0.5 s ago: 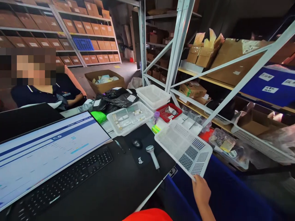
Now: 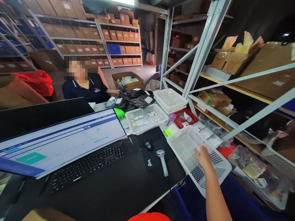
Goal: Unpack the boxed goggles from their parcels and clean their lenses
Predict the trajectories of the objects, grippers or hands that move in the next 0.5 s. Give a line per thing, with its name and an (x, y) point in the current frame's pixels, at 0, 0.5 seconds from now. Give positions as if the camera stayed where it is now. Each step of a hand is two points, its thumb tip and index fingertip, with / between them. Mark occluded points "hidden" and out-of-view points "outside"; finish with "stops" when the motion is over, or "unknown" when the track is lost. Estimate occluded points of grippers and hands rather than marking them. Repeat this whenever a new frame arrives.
right hand: (204, 149)/(204, 148) (150, 168)/(149, 165)

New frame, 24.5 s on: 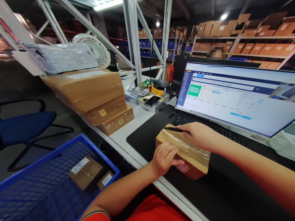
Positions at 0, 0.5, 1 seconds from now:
black utility knife: (175, 130) (193, 141) hidden
right hand: (183, 132)/(175, 130) (204, 146)/(198, 147) unknown

